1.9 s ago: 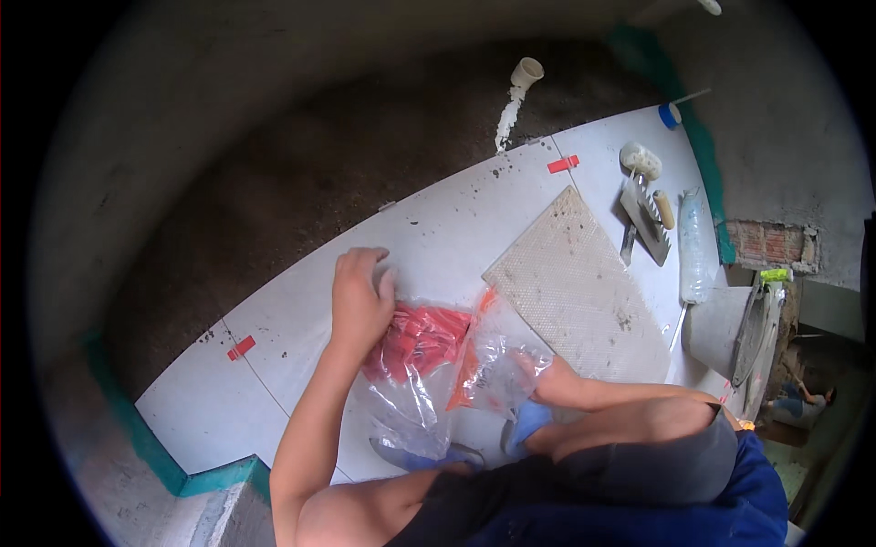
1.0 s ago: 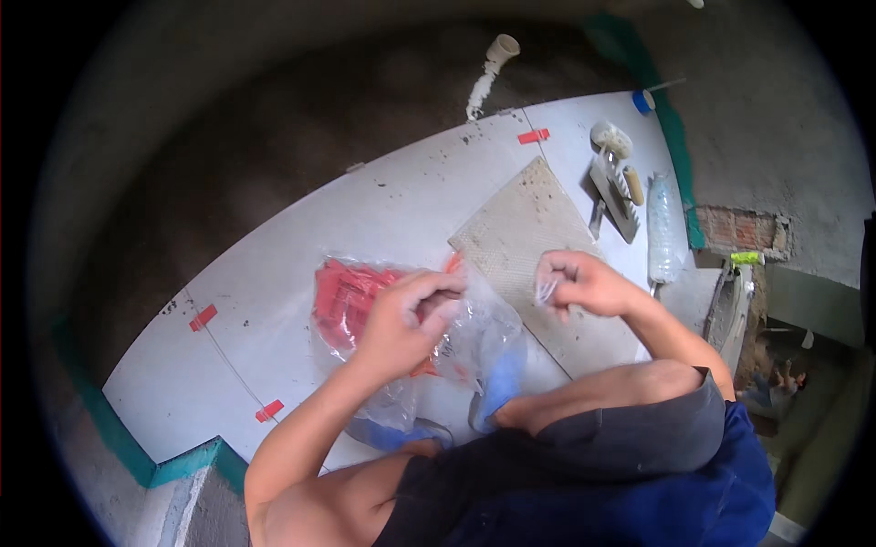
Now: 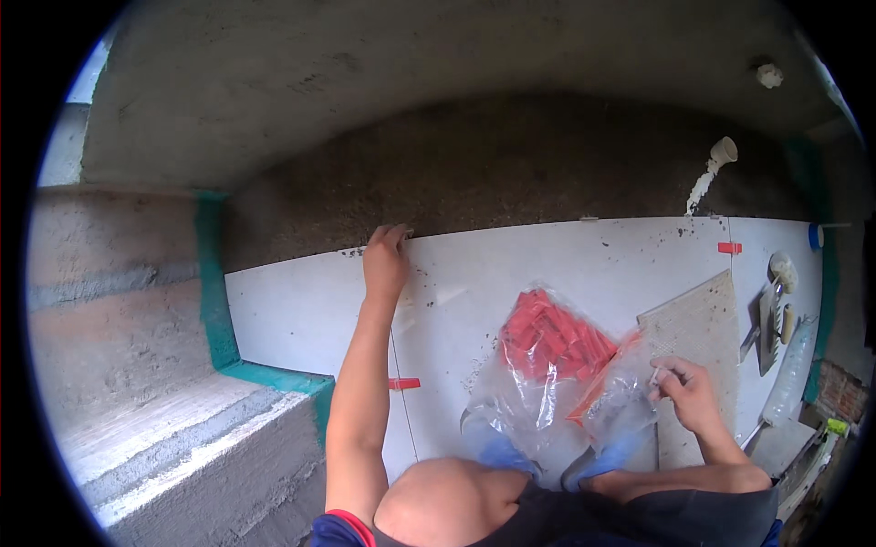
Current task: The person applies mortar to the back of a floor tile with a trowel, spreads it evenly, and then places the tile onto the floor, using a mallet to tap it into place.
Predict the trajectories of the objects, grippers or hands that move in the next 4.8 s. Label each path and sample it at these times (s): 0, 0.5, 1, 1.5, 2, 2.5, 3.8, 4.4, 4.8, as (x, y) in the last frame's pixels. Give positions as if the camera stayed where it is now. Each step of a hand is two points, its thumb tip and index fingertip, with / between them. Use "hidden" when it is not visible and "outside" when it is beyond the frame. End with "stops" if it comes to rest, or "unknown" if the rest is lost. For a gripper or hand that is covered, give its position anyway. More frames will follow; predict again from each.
flat trowel with lime-green handle: (832, 429) (832, 429) (832, 429) (832, 429) (832, 429) (832, 429) (791, 458) (773, 462) (789, 478)
small clear plastic tile-leveling clips: (658, 382) (648, 393) (610, 440) hidden hidden hidden hidden hidden hidden
left hand: (398, 243)/(403, 226) (402, 248)/(412, 236) (589, 337)/(605, 309) (569, 413)/(585, 407) (617, 285)/(611, 263) (621, 303)/(610, 282) (786, 454)/(777, 442) (782, 455)/(775, 438) (775, 449)/(770, 431)
right hand: (664, 373)/(655, 366) (655, 392)/(648, 383) (606, 452)/(609, 449) (579, 476)/(580, 468) (758, 475)/(766, 471) unknown

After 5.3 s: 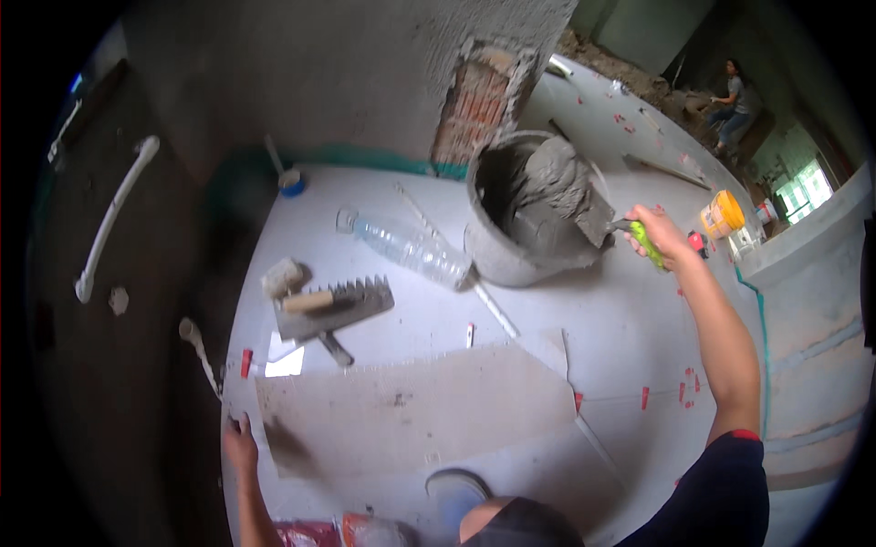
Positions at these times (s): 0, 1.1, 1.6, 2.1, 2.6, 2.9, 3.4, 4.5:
flat trowel with lime-green handle: (602, 222) (494, 415) (472, 416) (585, 215) (536, 213) (532, 233) (557, 215) (511, 425)
left hand: (246, 407)/(244, 420) (283, 422)/(271, 422) (279, 427)/(268, 424) (270, 419)/(263, 423) (280, 433)/(266, 436) (276, 435)/(264, 440) (280, 432)/(268, 440) (269, 401)/(269, 416)
right hand: (630, 211)/(626, 221) (499, 444)/(514, 433) (484, 445)/(497, 432) (590, 243)/(604, 247) (528, 230)/(532, 220) (536, 228)/(550, 226) (573, 208)/(580, 220) (517, 465)/(531, 453)

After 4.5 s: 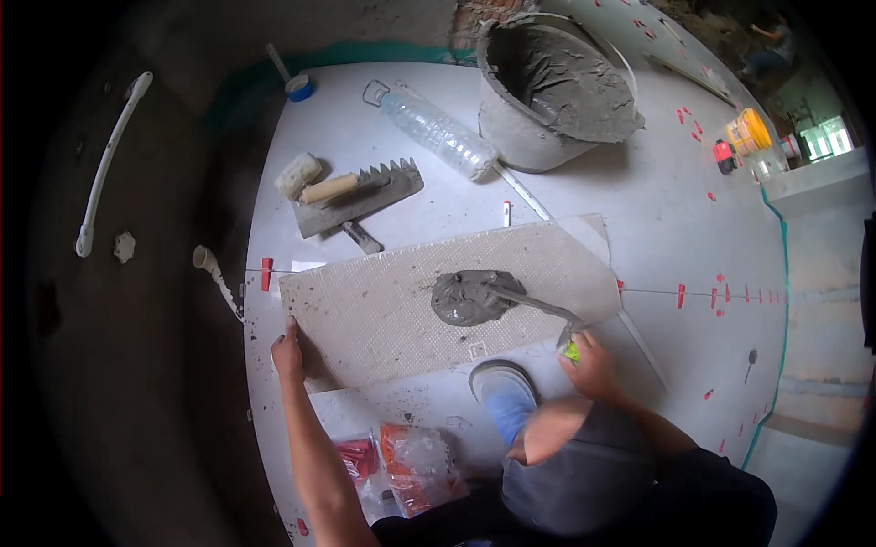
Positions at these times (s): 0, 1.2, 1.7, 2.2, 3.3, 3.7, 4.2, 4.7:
large beige-backed floor tile: (449, 304) (449, 304) (449, 304) (449, 304) (449, 304) (450, 305) (447, 306) (403, 379)
flat trowel with lime-green handle: (552, 312) (566, 325) (549, 339) (551, 361) (571, 364) (659, 274) (647, 256) (609, 250)
left hand: (290, 318)/(292, 336) (278, 318)/(281, 338) (270, 319)/(271, 341) (272, 315)/(273, 336) (272, 314)/(270, 333) (277, 320)/(281, 343) (281, 326)/(288, 345) (230, 458)/(252, 465)
right hand: (561, 357)/(575, 342) (556, 360)/(575, 354) (547, 375)/(561, 359) (558, 392)/(564, 377) (585, 388)/(578, 409) (634, 308)/(634, 308) (627, 276)/(623, 277) (594, 302)/(591, 296)

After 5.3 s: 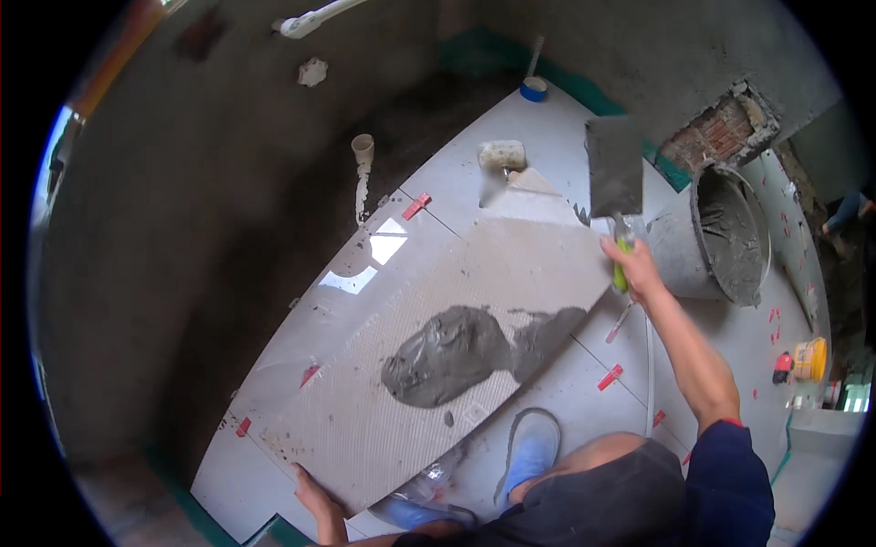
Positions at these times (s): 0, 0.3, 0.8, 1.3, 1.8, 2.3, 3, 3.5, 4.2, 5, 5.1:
large beige-backed floor tile: (438, 349) (433, 294) (440, 288) (431, 320) (440, 315) (442, 318) (448, 312) stops
flat trowel with lime-green handle: (617, 196) (583, 123) (574, 121) (570, 141) (577, 135) (446, 373) (503, 304) (566, 236) (603, 228) (580, 242) (598, 231)
left hand: (293, 462)/(307, 457) (302, 428)/(320, 430) (316, 414)/(326, 416) (318, 428)/(328, 429) (325, 419)/(330, 421) stops
right hand: (604, 243)/(606, 243) (573, 158)/(579, 163) (564, 153)/(569, 156) (563, 173)/(567, 176) (568, 189)/(584, 204) (477, 378)/(490, 393) (533, 312)/(545, 321) (590, 254)/(598, 272) (620, 258)/(626, 278) (601, 255)/(602, 277) (612, 251)/(615, 271)

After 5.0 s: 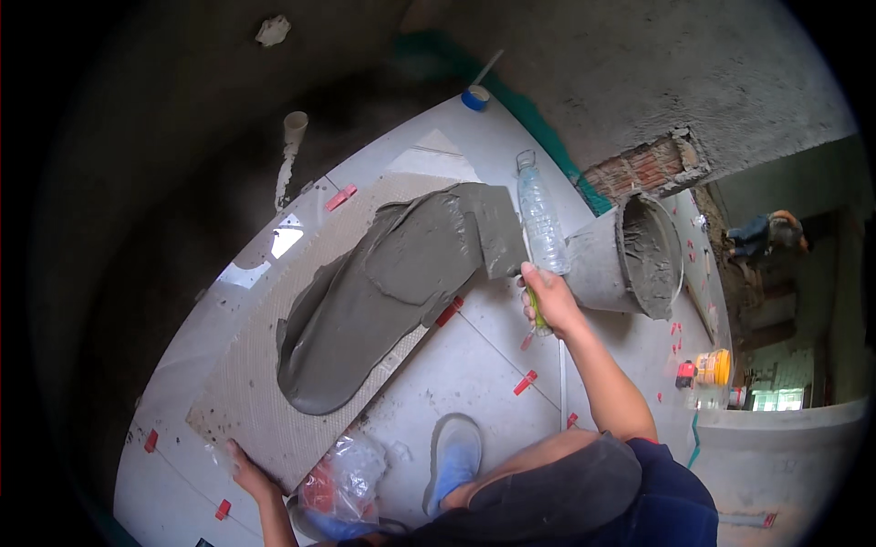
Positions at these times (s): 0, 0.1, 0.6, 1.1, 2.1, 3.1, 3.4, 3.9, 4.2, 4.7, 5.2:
large beige-backed floor tile: (353, 315) (353, 315) (344, 330) (334, 336) (347, 323) (350, 305) (350, 303) (351, 300) (345, 301) (350, 300) (332, 330)
flat trowel with lime-green handle: (505, 253) (523, 243) (461, 331) (380, 391) (424, 269) (385, 251) (335, 261) (388, 239) (317, 284) (478, 255) (336, 399)
right hand: (527, 267)/(524, 288) (536, 263)/(535, 282) (509, 342)/(505, 357) (432, 419)/(432, 399) (455, 279)/(466, 291) (411, 255)/(406, 286) (356, 270)/(362, 299) (409, 247)/(409, 272) (354, 298)/(368, 316) (497, 271)/(490, 289) (370, 401)/(371, 411)

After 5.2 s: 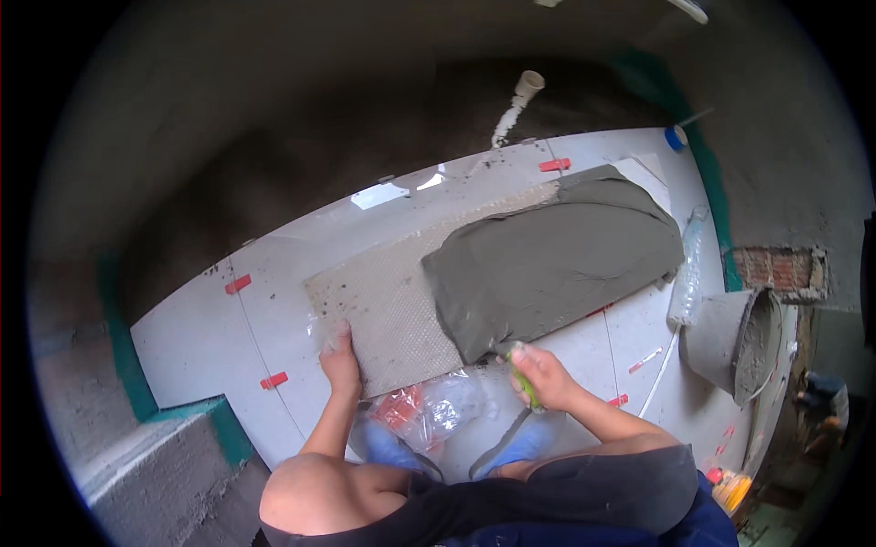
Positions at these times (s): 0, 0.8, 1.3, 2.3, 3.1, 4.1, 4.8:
flat trowel with lime-green handle: (486, 332) (517, 225) (662, 163) (676, 191) (694, 193) (697, 228) (577, 253)
right hand: (522, 348)/(508, 358) (548, 257)/(562, 259) (675, 189)/(673, 211) (710, 184)/(694, 197) (715, 198)/(710, 208) (732, 245)/(716, 247) (612, 289)/(604, 288)

